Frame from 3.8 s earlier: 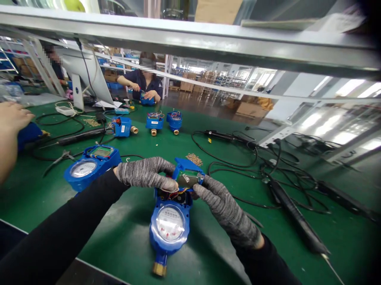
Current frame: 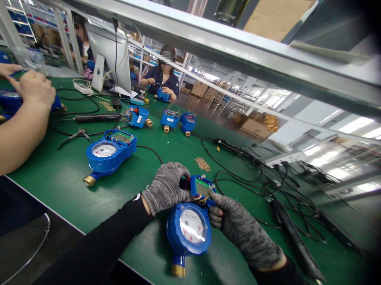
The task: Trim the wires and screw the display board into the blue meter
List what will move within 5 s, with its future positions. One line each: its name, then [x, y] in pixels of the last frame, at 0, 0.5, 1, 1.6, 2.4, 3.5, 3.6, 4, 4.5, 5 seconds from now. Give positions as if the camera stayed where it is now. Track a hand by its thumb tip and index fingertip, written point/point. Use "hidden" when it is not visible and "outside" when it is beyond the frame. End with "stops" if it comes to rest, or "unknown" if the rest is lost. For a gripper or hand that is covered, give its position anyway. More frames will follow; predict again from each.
blue water meter: [190, 225] [190, 225] [189, 222] [188, 224] [187, 222] [198, 225] [197, 225] [196, 225] [198, 226] [199, 227]
left hand: [195, 197]/[188, 179] [192, 195]/[186, 187] [186, 194]/[183, 181] [195, 197]/[186, 192] [187, 198]/[184, 189] [204, 204]/[204, 178] [204, 201]/[203, 177] [199, 199]/[200, 178] [203, 199]/[202, 179] [200, 197]/[202, 177]

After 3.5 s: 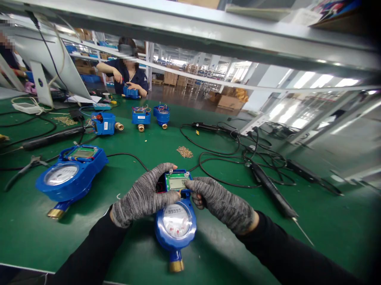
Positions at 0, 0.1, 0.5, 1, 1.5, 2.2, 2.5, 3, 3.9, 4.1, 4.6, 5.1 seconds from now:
right hand: [187, 181]/[195, 197] [188, 181]/[195, 197] [189, 181]/[194, 196] [190, 182]/[195, 196] [191, 183]/[193, 195] [190, 181]/[195, 197] [191, 185]/[192, 196] [192, 185]/[191, 196] [195, 186]/[192, 195] [195, 189]/[191, 196] [189, 182]/[191, 191] [203, 202]/[200, 184]

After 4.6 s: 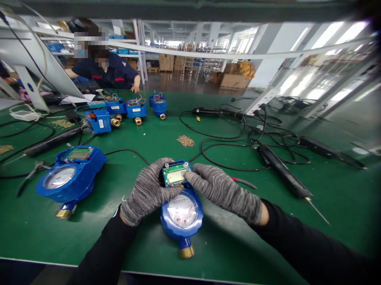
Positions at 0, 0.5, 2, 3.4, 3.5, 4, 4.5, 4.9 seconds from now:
left hand: [183, 187]/[175, 163] [181, 187]/[170, 165] [159, 185]/[155, 175] [171, 187]/[167, 161] [172, 187]/[168, 162] [178, 188]/[169, 161] [163, 192]/[163, 167] [160, 191]/[165, 180]
right hand: [187, 173]/[192, 181] [204, 192]/[199, 173] [173, 179]/[172, 163] [180, 188]/[173, 163] [180, 188]/[174, 162] [175, 195]/[170, 162] [173, 190]/[170, 163] [172, 190]/[170, 165]

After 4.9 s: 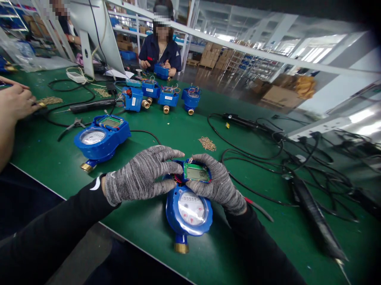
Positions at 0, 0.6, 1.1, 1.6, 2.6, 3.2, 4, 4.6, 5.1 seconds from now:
left hand: [175, 181]/[182, 173] [179, 178]/[179, 177] [178, 171]/[179, 171] [175, 167]/[175, 167] [180, 172]/[179, 161] [176, 169]/[173, 169] [181, 178]/[180, 153] [190, 182]/[185, 160] [189, 183]/[185, 161]
right hand: [185, 184]/[191, 160] [185, 185]/[190, 161] [186, 184]/[191, 160] [184, 182]/[189, 161] [185, 182]/[190, 161] [184, 185]/[189, 161] [183, 185]/[188, 160] [213, 183]/[207, 163] [196, 184]/[194, 170]

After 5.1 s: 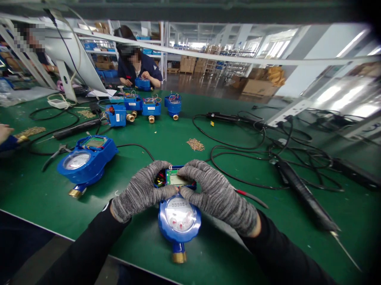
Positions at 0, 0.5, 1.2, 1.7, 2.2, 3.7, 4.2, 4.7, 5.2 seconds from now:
black electric screwdriver: [305, 196] [305, 196] [305, 196] [305, 196] [305, 196] hidden hidden [297, 186] [354, 157]
left hand: [177, 188]/[171, 167] [176, 189]/[171, 168] [177, 190]/[172, 168] [176, 188]/[170, 169] [178, 188]/[171, 169] [158, 193]/[165, 176] [165, 196]/[177, 184] [161, 195]/[177, 188] [163, 196]/[176, 185]
right hand: [183, 188]/[178, 175] [184, 192]/[181, 185] [183, 188]/[182, 189] [199, 185]/[195, 167] [191, 183]/[188, 164] [176, 185]/[183, 168] [180, 189]/[184, 165] [292, 182]/[306, 177] [367, 143]/[361, 149]

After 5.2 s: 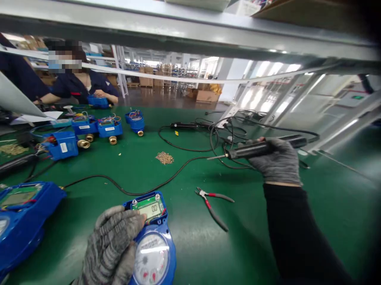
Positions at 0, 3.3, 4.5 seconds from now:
green LCD display board: [149, 209] [138, 212] [140, 212]
blue water meter: [151, 255] [141, 265] [142, 263]
black electric screwdriver: [268, 147] [205, 169] [156, 165]
left hand: [129, 244]/[143, 223] [137, 224]/[139, 223] [136, 227]/[140, 217]
right hand: [270, 137]/[269, 143] [231, 120]/[228, 125] [118, 174]/[144, 140]

